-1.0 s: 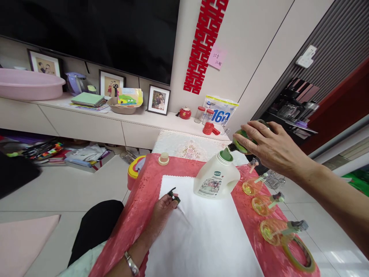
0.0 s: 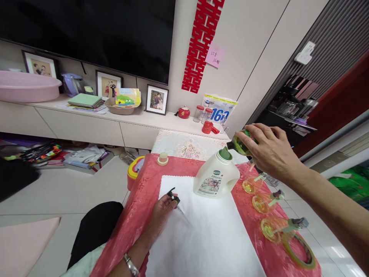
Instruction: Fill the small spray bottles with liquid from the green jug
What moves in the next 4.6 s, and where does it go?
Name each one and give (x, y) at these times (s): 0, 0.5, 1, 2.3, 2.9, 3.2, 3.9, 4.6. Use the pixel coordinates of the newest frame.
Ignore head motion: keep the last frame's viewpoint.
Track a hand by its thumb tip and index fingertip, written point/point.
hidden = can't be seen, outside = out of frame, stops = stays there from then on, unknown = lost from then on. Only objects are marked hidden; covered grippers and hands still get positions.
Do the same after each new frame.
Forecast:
green round pump bottle: (245, 142) (230, 215) (218, 238) (203, 247) (202, 250) (202, 249) stops
black pump head with tube: (174, 197) (174, 197) (174, 196) (189, 221) (190, 221) (191, 222) (189, 221) (193, 219)
left hand: (177, 200)/(176, 195) (179, 199)/(176, 194) (177, 196)/(175, 196) (193, 229)/(190, 215) (196, 231)/(190, 217) (196, 231)/(194, 216) (196, 231)/(189, 216) (193, 228)/(192, 212)
right hand: (253, 145)/(239, 134) (225, 226)/(233, 195) (218, 251)/(222, 220) (196, 263)/(207, 223) (195, 267)/(206, 225) (196, 263)/(207, 223) (193, 267)/(205, 224) (194, 263)/(206, 222)

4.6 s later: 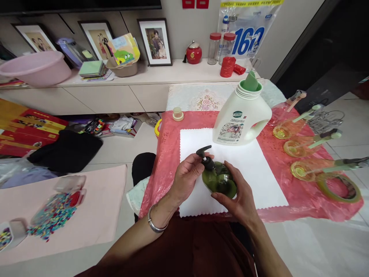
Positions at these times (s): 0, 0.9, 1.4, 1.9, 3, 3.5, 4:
green round pump bottle: (219, 180) (208, 155) (196, 100) (192, 99) stops
black pump head with tube: (205, 157) (195, 140) (195, 87) (190, 86) stops
ribbed clear yellow spray bottle: (306, 170) (306, 170) (306, 170) (306, 170) (273, 178) (221, 204) (217, 200)
gray spray head with pale trigger: (351, 163) (351, 163) (351, 163) (351, 163) (326, 169) (237, 183) (229, 174)
left hand: (207, 166)/(208, 154) (215, 162)/(205, 140) (200, 105)/(195, 93) (200, 104)/(190, 90) (227, 173)/(235, 168) (227, 192)/(236, 178) (223, 198)/(226, 175)
right hand: (213, 190)/(224, 162) (214, 178)/(224, 156) unknown

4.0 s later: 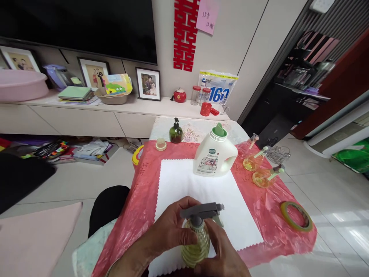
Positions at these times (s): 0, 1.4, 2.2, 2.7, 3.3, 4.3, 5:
ribbed clear yellow spray bottle: (195, 245) (242, 207) (243, 131) (241, 131) (240, 129) (239, 128) (238, 126)
gray spray head with pale trigger: (202, 212) (162, 177) (168, 185) stops
left hand: (198, 240)/(202, 212) (167, 179)/(170, 176) (174, 189)/(177, 184) stops
right hand: (197, 269)/(196, 218) (237, 206)/(247, 184) (245, 138)/(246, 118) (247, 135)/(242, 118) (249, 132)/(240, 116) (250, 130)/(238, 116) (252, 127)/(236, 115)

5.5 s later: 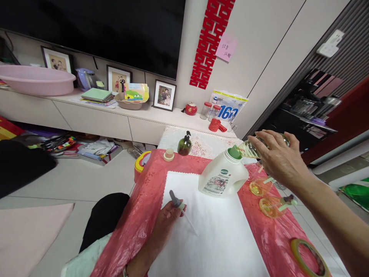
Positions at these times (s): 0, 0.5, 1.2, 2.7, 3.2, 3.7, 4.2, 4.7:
ribbed clear yellow spray bottle: (255, 147) (261, 143) (265, 144) (213, 254) (212, 256) (213, 260) (210, 260) (209, 260)
gray spray head with pale trigger: (176, 201) (177, 200) (177, 199) (186, 215) (190, 220) (191, 219) (189, 218) (190, 213)
left hand: (181, 207)/(183, 202) (181, 207)/(183, 202) (181, 207)/(183, 202) (194, 226)/(193, 214) (198, 236)/(198, 222) (199, 237)/(199, 224) (198, 235)/(197, 224) (196, 232)/(194, 221)
right hand: (271, 152)/(251, 139) (270, 148)/(251, 138) (274, 149)/(258, 138) (211, 268)/(218, 232) (208, 272)/(216, 234) (209, 275)/(217, 238) (208, 276)/(215, 241) (207, 273)/(215, 240)

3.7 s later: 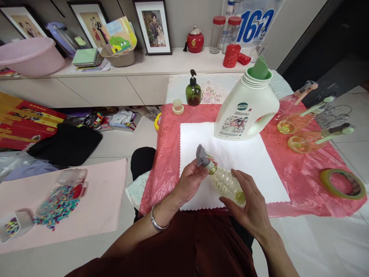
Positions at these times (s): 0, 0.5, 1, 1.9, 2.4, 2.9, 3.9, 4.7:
ribbed clear yellow spray bottle: (228, 185) (224, 185) (224, 184) (221, 187) (222, 186) (221, 187) stops
gray spray head with pale trigger: (203, 157) (201, 155) (202, 151) (202, 152) (204, 152) (203, 153) (202, 152) (208, 151)
right hand: (224, 194)/(231, 170) (223, 194)/(229, 173) (222, 193)/(229, 172) (219, 195)/(225, 173) (220, 193)/(227, 172) (219, 194)/(225, 172) stops

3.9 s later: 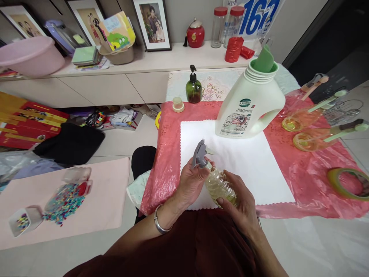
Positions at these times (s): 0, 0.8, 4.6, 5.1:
ribbed clear yellow spray bottle: (220, 189) (220, 187) (194, 101) (194, 101)
gray spray head with pale trigger: (200, 155) (206, 153) (194, 78) (194, 78)
smooth clear yellow spray bottle: (307, 141) (307, 141) (261, 185) (235, 230)
dark gray spray head with green trigger: (353, 126) (353, 126) (301, 164) (254, 199)
left hand: (210, 169)/(207, 159) (208, 168)/(207, 160) (229, 174)/(235, 163) (226, 199)/(229, 182)
right hand: (219, 196)/(224, 173) (222, 195)/(225, 172) (257, 196)/(250, 160) unknown

